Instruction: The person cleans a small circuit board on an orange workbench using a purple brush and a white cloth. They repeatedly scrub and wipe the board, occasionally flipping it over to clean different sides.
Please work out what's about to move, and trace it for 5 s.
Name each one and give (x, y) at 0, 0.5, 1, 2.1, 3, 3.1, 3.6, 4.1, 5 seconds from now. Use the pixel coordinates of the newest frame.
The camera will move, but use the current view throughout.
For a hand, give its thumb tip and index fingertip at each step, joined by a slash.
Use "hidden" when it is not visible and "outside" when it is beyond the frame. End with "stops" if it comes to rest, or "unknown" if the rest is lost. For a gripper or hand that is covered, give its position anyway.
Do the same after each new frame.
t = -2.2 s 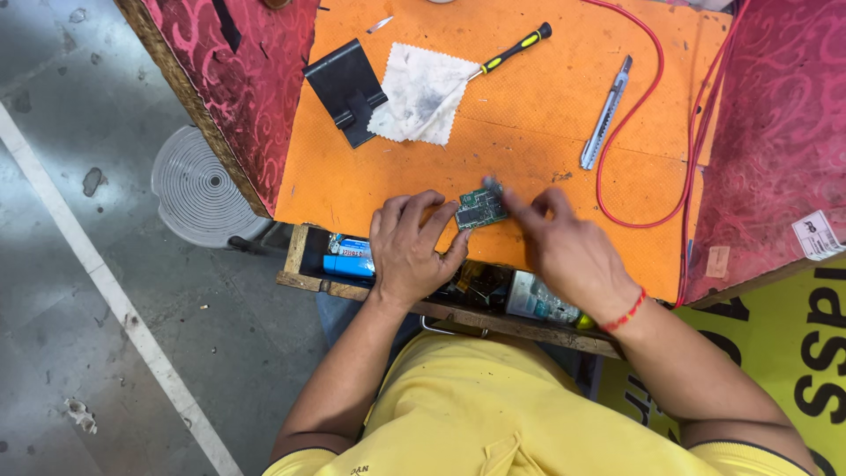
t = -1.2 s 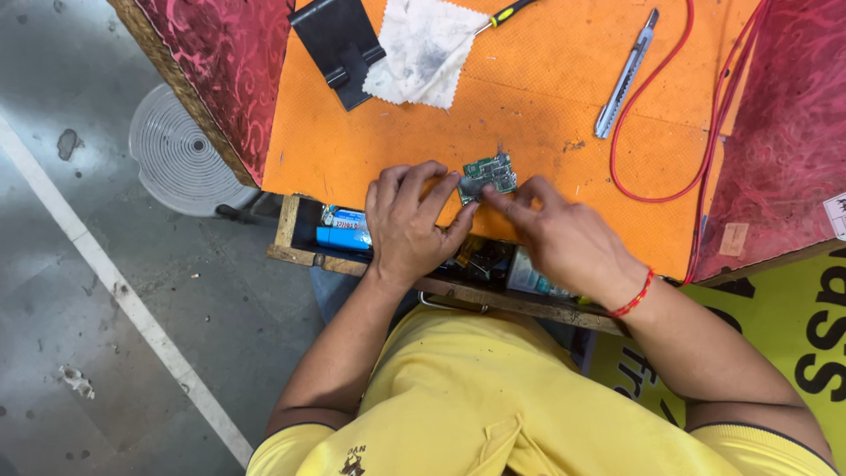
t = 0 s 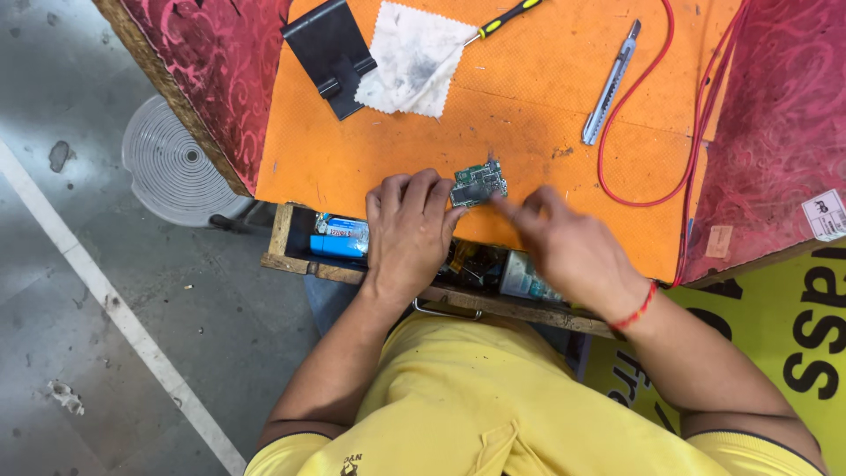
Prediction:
purple toothbrush: (490, 194) (496, 178) (473, 185) (474, 194) (479, 206) (498, 178) (506, 174) (493, 191) (504, 157)
left hand: (464, 213)/(448, 184) (464, 225)/(456, 212) (458, 221)/(454, 213) (455, 220)/(453, 213) (471, 215)/(450, 186) (472, 216)/(454, 187) (470, 217)/(454, 187) (470, 214)/(452, 185) (472, 222)/(464, 210)
right hand: (525, 236)/(494, 195) (526, 232)/(502, 186) (507, 238)/(481, 189) (529, 234)/(481, 195) (520, 249)/(481, 198) (529, 223)/(506, 182) (534, 226)/(509, 179) (531, 238)/(499, 192) (535, 210)/(511, 163)

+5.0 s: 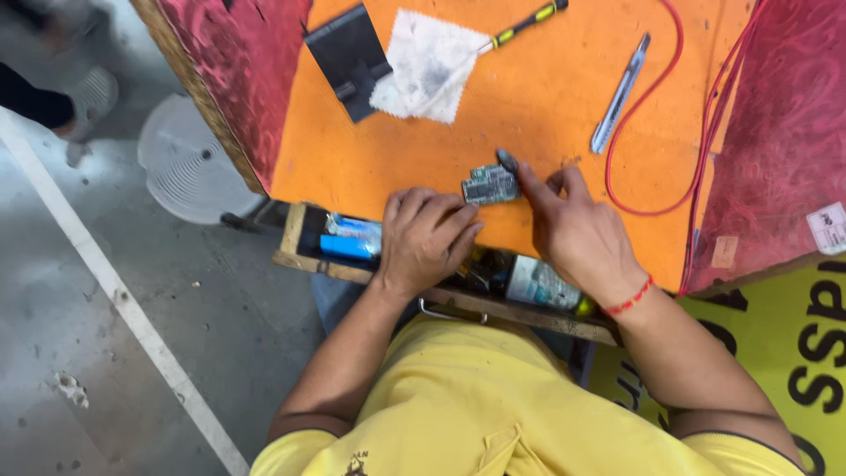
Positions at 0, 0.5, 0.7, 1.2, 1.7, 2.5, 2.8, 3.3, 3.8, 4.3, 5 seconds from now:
purple toothbrush: (514, 165) (522, 166) (517, 178) (500, 168) (509, 179) (498, 195) (510, 179) (517, 166) (507, 166) (503, 167) (510, 175)
right hand: (543, 218)/(521, 171) (551, 219)/(530, 170) (546, 224)/(525, 179) (533, 217)/(507, 173) (545, 222)/(514, 181) (537, 231)/(505, 190) (547, 226)/(520, 185) (549, 212)/(523, 171) (539, 211)/(514, 169) (539, 213)/(508, 173) (549, 220)/(520, 181)

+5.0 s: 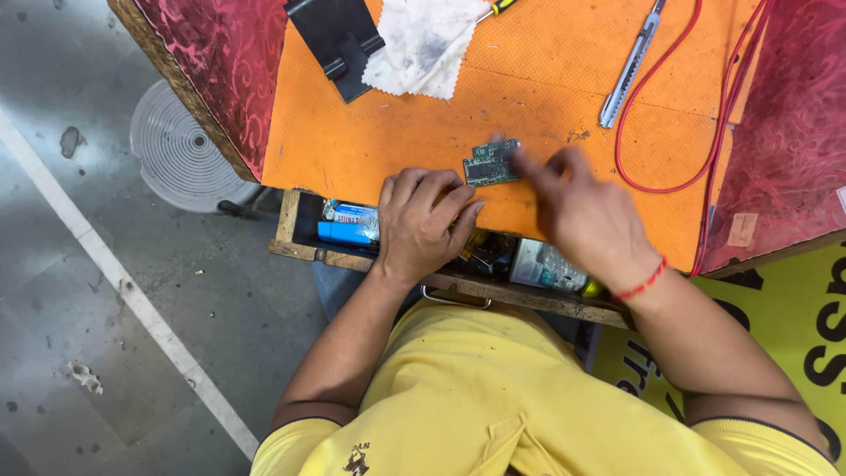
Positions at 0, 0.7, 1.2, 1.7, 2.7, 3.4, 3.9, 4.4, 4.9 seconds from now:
purple toothbrush: (509, 152) (499, 157) (513, 144) (514, 145) (495, 182) (498, 153) (509, 153) (511, 164) (493, 184)
left hand: (479, 203)/(469, 192) (479, 206)/(468, 194) (479, 198)/(464, 160) (477, 190)/(462, 162) (476, 195)/(473, 184) stops
right hand: (550, 199)/(519, 157) (543, 202)/(512, 162) (549, 193)/(523, 149) (543, 194)/(517, 148) (535, 228)/(502, 180) (537, 200)/(505, 154) (543, 202)/(519, 157) (545, 217)/(518, 167) (523, 231)/(499, 186)

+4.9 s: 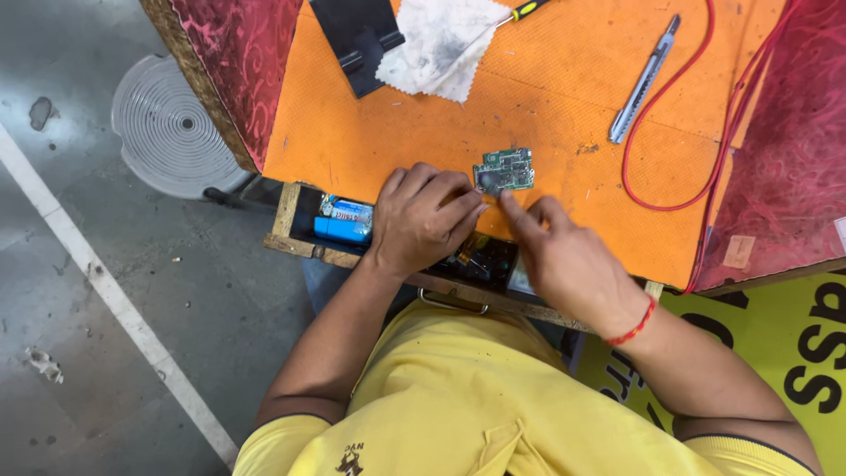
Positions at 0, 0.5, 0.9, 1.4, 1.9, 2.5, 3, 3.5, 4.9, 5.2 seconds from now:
purple toothbrush: (498, 190) (501, 179) (526, 160) (507, 154) (519, 159) (510, 186) (490, 193) (502, 189) (526, 179) (498, 191)
left hand: (481, 203)/(476, 195) (479, 202)/(472, 198) (480, 207)/(476, 198) (478, 207)/(477, 201) (476, 205)/(466, 166) (477, 204)/(467, 172) (481, 205)/(464, 174) (480, 212)/(473, 198) (479, 198)/(467, 168) (478, 197)/(468, 168)
right hand: (525, 239)/(505, 192) (538, 224)/(511, 176) (557, 212)/(539, 164) (538, 206)/(515, 161) (547, 219)/(526, 164) (536, 239)/(514, 181) (537, 237)/(498, 189) (538, 239)/(508, 186) (556, 229)/(531, 177) (546, 234)/(507, 186)

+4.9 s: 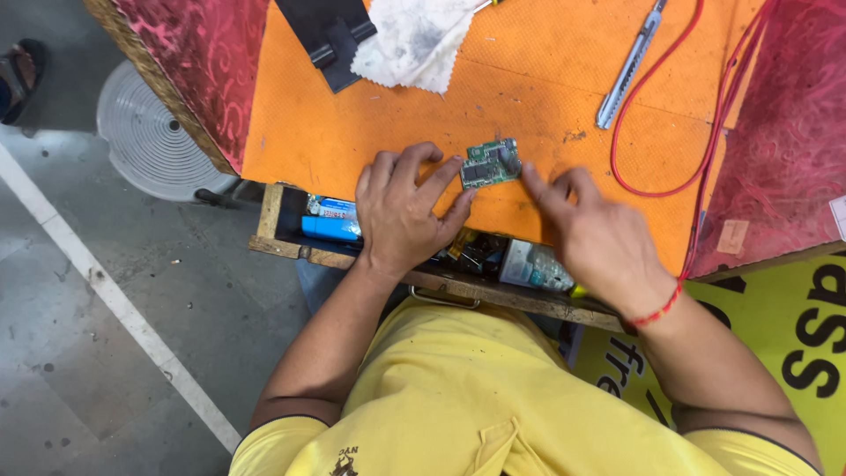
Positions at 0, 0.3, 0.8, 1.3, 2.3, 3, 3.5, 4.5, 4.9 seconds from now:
purple toothbrush: (518, 168) (490, 182) (488, 176) (480, 175) (495, 178) (485, 173) (481, 183) (501, 159) (475, 175)
left hand: (470, 189)/(457, 159) (469, 188)/(458, 159) (474, 199)/(471, 190) (474, 198)/(470, 192) (476, 184)/(462, 152) (471, 180)/(461, 143) (464, 189)/(460, 150) (464, 184)/(457, 150) (461, 184)/(458, 176)
right hand: (550, 219)/(524, 166) (540, 224)/(499, 176) (541, 214)/(497, 166) (527, 217)/(488, 169) (534, 230)/(504, 172) (519, 211)/(492, 165) (512, 228)/(489, 178) (535, 212)/(508, 163) (522, 206)/(480, 165)

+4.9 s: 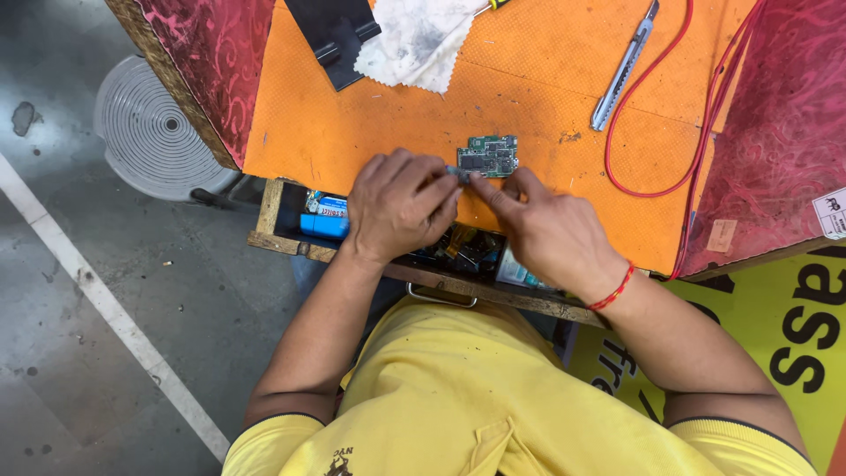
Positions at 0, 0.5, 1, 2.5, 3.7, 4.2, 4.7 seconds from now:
small green circuit board: (488, 157) (485, 157) (481, 157) (483, 177) (460, 158) (467, 166) (461, 159)
purple toothbrush: (467, 178) (482, 167) (509, 159) (462, 194) (425, 174) (434, 179) (431, 181)
left hand: (453, 187)/(451, 179) (454, 192)/(451, 186) (450, 191)/(446, 187) (443, 244)/(456, 212) (408, 225)/(421, 189) (416, 232)/(433, 196) (413, 231)/(431, 192)
right hand: (513, 209)/(472, 169) (515, 208)/(490, 162) (542, 194)/(516, 154) (504, 200)/(498, 155) (476, 183)/(470, 136) (491, 188)/(474, 144) (495, 180)/(476, 138)

